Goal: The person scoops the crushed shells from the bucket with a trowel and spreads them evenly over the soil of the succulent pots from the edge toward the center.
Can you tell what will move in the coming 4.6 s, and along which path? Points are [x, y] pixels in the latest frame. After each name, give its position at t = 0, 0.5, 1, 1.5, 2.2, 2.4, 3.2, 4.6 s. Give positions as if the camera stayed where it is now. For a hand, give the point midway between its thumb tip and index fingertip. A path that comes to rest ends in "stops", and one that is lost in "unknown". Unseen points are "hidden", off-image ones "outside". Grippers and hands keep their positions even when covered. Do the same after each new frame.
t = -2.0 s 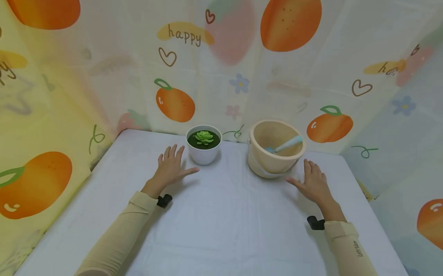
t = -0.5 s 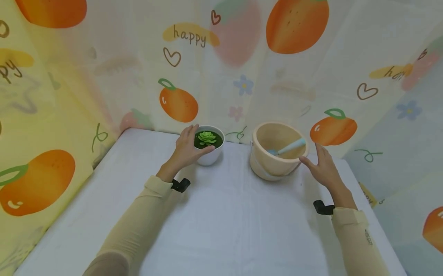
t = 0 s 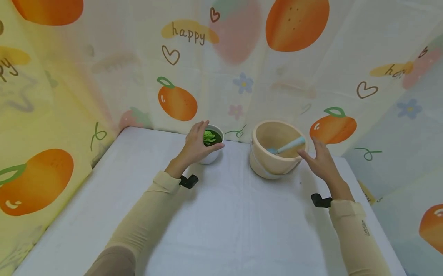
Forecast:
light blue trowel: [287, 146] [287, 146] [287, 146] [287, 146] [287, 146] [286, 146] [277, 141] [273, 137]
left hand: [213, 131] [227, 134] [240, 136] [250, 136] [257, 140] stops

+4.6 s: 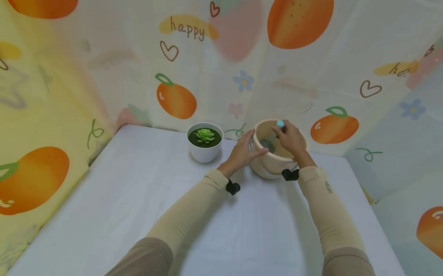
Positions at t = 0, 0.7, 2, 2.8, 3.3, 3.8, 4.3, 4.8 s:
light blue trowel: [273, 136] [274, 137] [278, 139] [283, 136] [291, 133] [296, 134] stops
scoop of crushed shells: hidden hidden hidden [264, 141] [269, 135] [275, 135] stops
right hand: [271, 128] [269, 129] [279, 127] [293, 122] [305, 121] [313, 123] stops

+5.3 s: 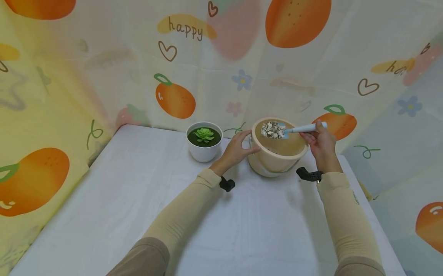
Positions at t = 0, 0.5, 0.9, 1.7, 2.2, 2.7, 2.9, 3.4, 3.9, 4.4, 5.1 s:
light blue trowel: [295, 130] [290, 127] [285, 125] [268, 121] [258, 121] [248, 120] [245, 121] [236, 121] [230, 120] [225, 122] [224, 124]
scoop of crushed shells: [273, 130] [267, 127] [263, 126] [246, 122] [237, 123] [228, 121] [224, 122] [216, 123] [209, 123] [205, 125] [204, 128]
left hand: [252, 139] [247, 137] [239, 134] [220, 130] [209, 127] [201, 128] [199, 128] [194, 130] [192, 132] [191, 134] [192, 135]
right hand: [312, 120] [308, 117] [303, 115] [285, 112] [275, 111] [265, 109] [261, 110] [251, 111] [246, 110] [240, 111] [238, 113]

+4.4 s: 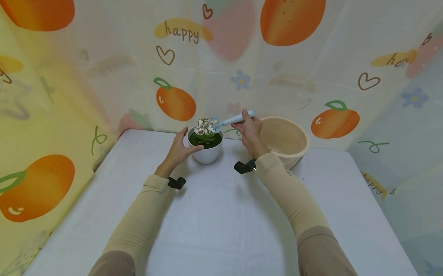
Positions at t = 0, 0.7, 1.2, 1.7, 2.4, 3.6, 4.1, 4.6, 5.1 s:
light blue trowel: [225, 123] [224, 124] [222, 125] [221, 126] [218, 126] stops
scoop of crushed shells: [205, 126] [205, 129] [204, 130] [201, 132] stops
right hand: [239, 111] [237, 113] [235, 114] [232, 113] [229, 113] [227, 112] [230, 111] [228, 112] [226, 112]

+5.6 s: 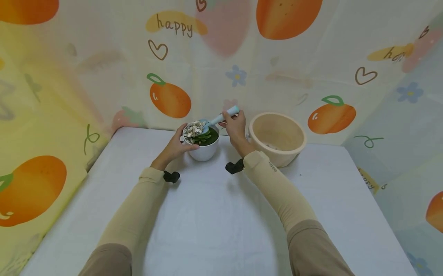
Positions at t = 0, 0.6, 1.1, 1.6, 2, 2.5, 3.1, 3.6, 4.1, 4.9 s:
right hand: [222, 111] [221, 108] [221, 109] [221, 108] [220, 108] [222, 110] [220, 111] [218, 113] [213, 113] [211, 113]

